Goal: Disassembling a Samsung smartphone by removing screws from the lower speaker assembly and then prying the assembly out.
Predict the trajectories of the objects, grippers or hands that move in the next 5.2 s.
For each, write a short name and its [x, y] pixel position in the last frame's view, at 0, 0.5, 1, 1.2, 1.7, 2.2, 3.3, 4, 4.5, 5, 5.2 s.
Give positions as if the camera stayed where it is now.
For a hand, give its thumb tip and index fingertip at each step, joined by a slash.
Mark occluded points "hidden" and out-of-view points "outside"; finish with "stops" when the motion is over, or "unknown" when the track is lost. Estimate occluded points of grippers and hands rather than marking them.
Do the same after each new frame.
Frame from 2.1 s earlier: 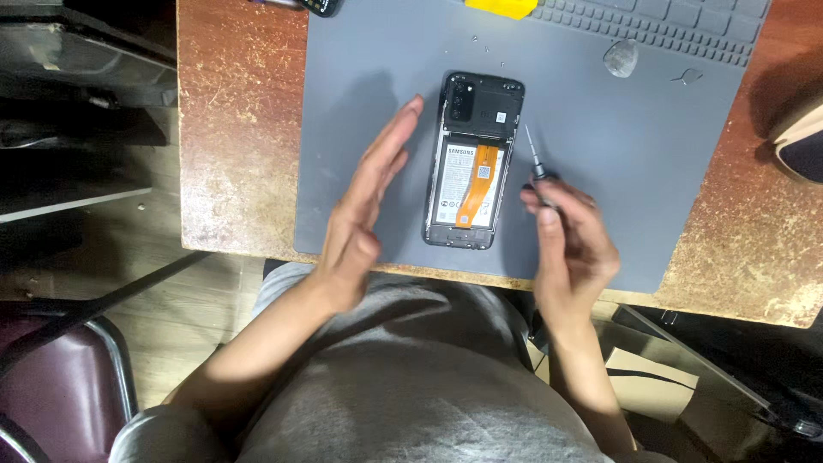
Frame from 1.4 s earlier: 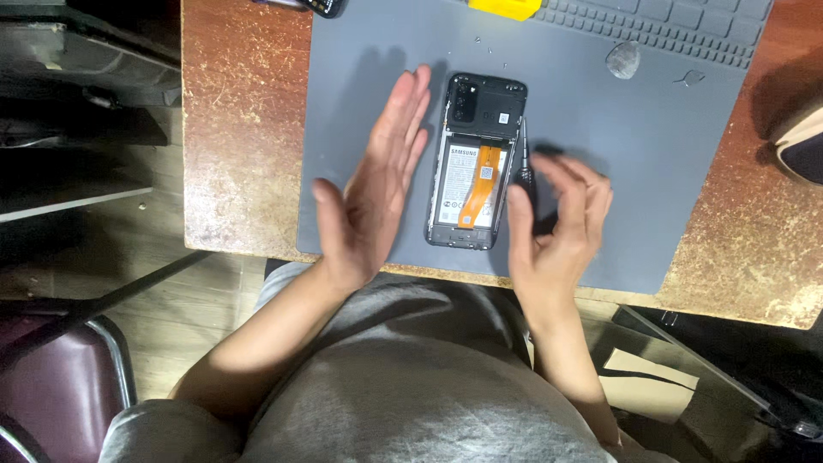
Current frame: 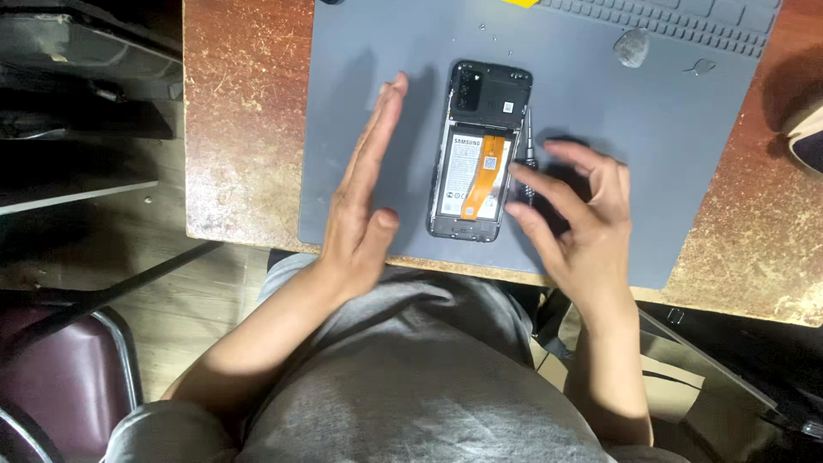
black precision screwdriver: [530, 167] [561, 188] [606, 227] [584, 241] [567, 244] [563, 243] [553, 248] [552, 249] [543, 250] [551, 244] [541, 257]
left hand: [385, 222]/[396, 98] [426, 221]/[441, 128] [485, 248]/[469, 143] [484, 243]/[471, 145] [484, 239]/[474, 146] [483, 240]/[472, 147] [483, 240]/[472, 149] [483, 241]/[474, 149] [484, 241]/[474, 149] [483, 241]/[477, 152] [483, 241]/[477, 155]
right hand: [512, 207]/[519, 169] [561, 198]/[546, 179] [590, 227]/[579, 209] [569, 238]/[560, 225] [541, 243]/[541, 229] [532, 244]/[531, 221] [525, 251]/[533, 230] [527, 253]/[535, 229] [524, 253]/[533, 232] [531, 249]/[563, 223] [518, 256]/[522, 230]

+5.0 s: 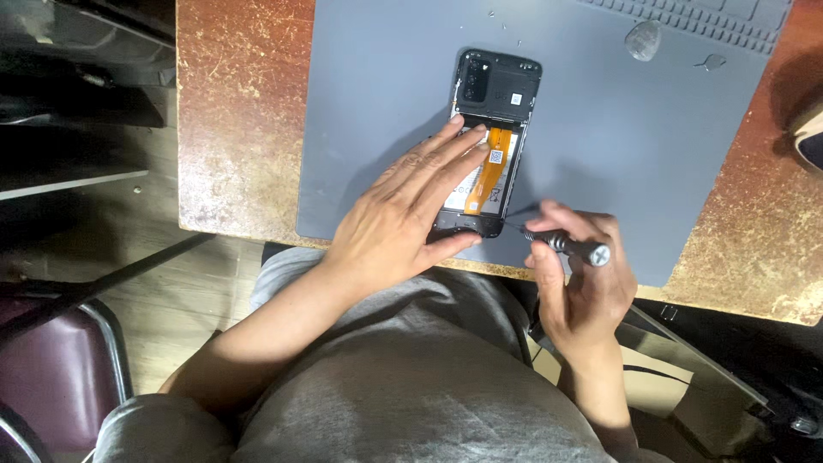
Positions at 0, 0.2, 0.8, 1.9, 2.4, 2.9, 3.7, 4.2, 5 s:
black precision screwdriver: [559, 242] [548, 254] [561, 246] [564, 246] [576, 240] [569, 245] [555, 247] [555, 248] [575, 259]
left hand: [486, 237]/[483, 146] [486, 237]/[483, 149] [486, 238]/[484, 151] [484, 234]/[493, 167] [485, 236]/[496, 180] [485, 235]/[492, 190] [489, 236]/[493, 201] [489, 234]/[488, 211] [489, 238]/[488, 211]
right hand: [536, 246]/[571, 220] [523, 253]/[527, 226] [545, 246]/[545, 226] [544, 241]/[549, 226] [559, 237]/[563, 224] [551, 239]/[554, 229] [533, 248]/[559, 227] [544, 250]/[545, 232] [563, 259]/[568, 246]

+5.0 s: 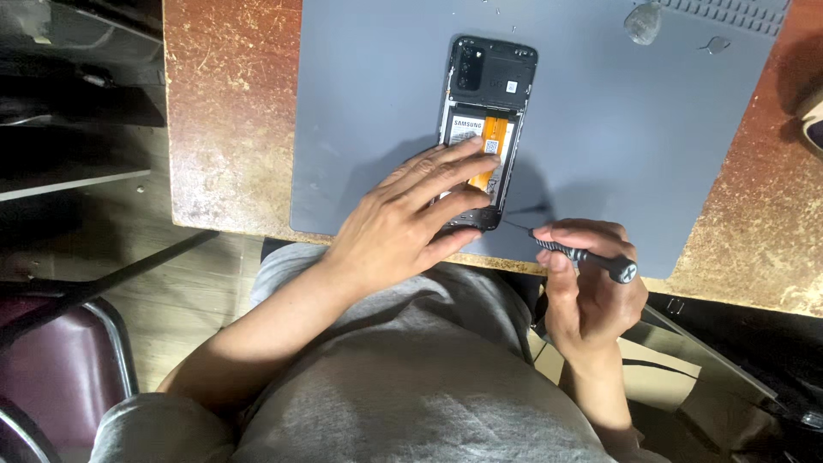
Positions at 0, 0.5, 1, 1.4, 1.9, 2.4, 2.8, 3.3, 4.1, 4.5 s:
black precision screwdriver: [572, 253] [557, 260] [549, 263] [543, 263] [544, 263] [540, 268] [541, 267] [541, 261] stops
right hand: [561, 254]/[565, 240] [546, 260]/[549, 249] [532, 261]/[536, 248] [526, 267]/[540, 245] [529, 263]/[536, 251] [510, 263]/[526, 248] [512, 260]/[530, 242] [513, 260]/[533, 246] [524, 258]/[540, 235] [524, 258]/[536, 238]

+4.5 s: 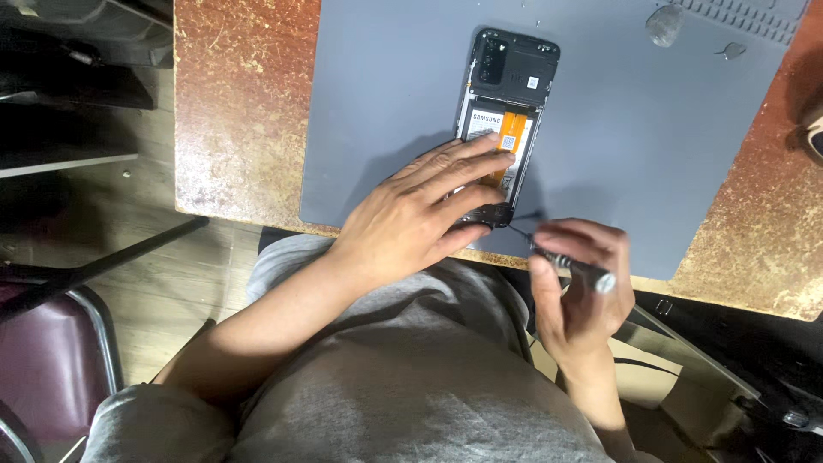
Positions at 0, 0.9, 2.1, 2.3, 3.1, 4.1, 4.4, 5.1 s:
black precision screwdriver: [562, 261] [568, 267] [574, 246] [620, 232] [563, 257] [550, 258] [550, 257] [533, 265]
left hand: [487, 228]/[494, 203] [486, 226]/[495, 201] [497, 204]/[492, 204] [512, 132]/[503, 135] [503, 56]/[496, 63] [482, 228]/[478, 203] stops
right hand: [539, 256]/[553, 237] [547, 261]/[558, 249] [549, 241]/[565, 228] [591, 225]/[611, 212] [539, 250]/[551, 242] [527, 253]/[537, 241] [527, 252]/[541, 242] [509, 262]/[520, 248]

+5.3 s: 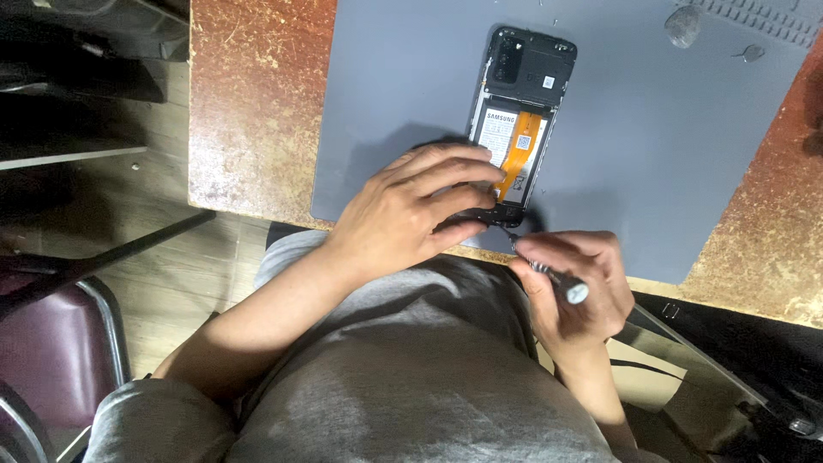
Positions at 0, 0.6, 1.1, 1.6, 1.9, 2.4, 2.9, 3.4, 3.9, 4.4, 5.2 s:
black precision screwdriver: [540, 266] [544, 262] [552, 252] [549, 256] [541, 257] [533, 269] [542, 261] [542, 266] [538, 265] [543, 262] [543, 256]
right hand: [514, 262]/[532, 250] [519, 260]/[543, 249] [526, 250]/[553, 239] [524, 254]/[547, 240] [523, 251]/[541, 245] [505, 259]/[524, 252] [526, 259]/[538, 244] [517, 262]/[540, 248] [517, 255]/[535, 248] [519, 255]/[537, 241] [527, 259]/[548, 245]

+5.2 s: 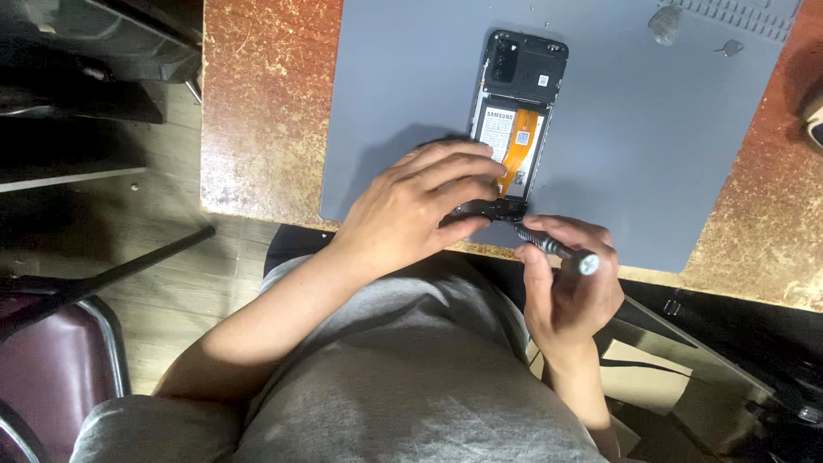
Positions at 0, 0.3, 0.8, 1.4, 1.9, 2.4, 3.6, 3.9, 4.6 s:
black precision screwdriver: [548, 244] [544, 253] [559, 249] [547, 248] [544, 248] [536, 245] [528, 244] [534, 242] [534, 238]
right hand: [532, 249]/[552, 234] [521, 248]/[541, 233] [540, 242]/[551, 233] [527, 244]/[538, 232] [524, 243]/[533, 233] [515, 244]/[528, 233] [506, 244]/[522, 227] [516, 241]/[526, 223] [516, 242]/[527, 220]

